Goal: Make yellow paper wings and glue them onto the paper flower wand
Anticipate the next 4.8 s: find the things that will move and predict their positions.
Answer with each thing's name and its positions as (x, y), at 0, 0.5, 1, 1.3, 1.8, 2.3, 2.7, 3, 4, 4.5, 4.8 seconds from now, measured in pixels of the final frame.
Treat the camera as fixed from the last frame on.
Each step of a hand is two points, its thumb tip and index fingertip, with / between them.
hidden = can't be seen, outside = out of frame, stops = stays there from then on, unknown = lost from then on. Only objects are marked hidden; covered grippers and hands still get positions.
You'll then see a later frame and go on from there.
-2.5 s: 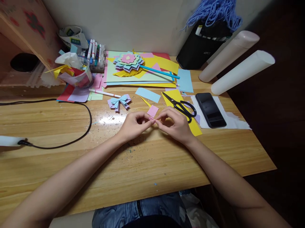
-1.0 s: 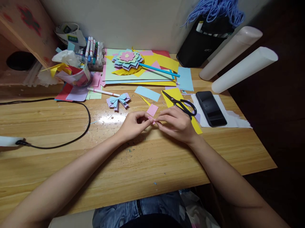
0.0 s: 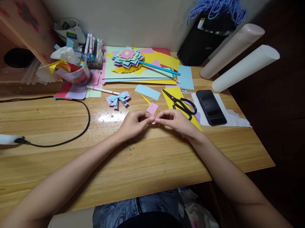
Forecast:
small folded pink paper piece: (154, 122) (154, 123) (153, 120) (153, 119) (154, 119) (155, 120) (154, 116) (154, 116) (152, 120) (154, 118) (155, 118)

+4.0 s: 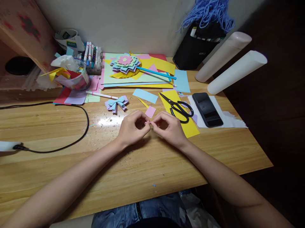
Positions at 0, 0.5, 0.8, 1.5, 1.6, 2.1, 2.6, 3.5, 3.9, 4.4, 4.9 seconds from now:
left hand: (148, 123)/(149, 123) (151, 121)/(150, 124) (154, 123)/(151, 123) (154, 121)/(152, 123) (154, 122)/(152, 123) (153, 119)/(152, 122) (153, 122)/(151, 124) (153, 123)/(152, 124) (152, 124)/(151, 125) (151, 124)/(151, 124) (153, 122)/(153, 125)

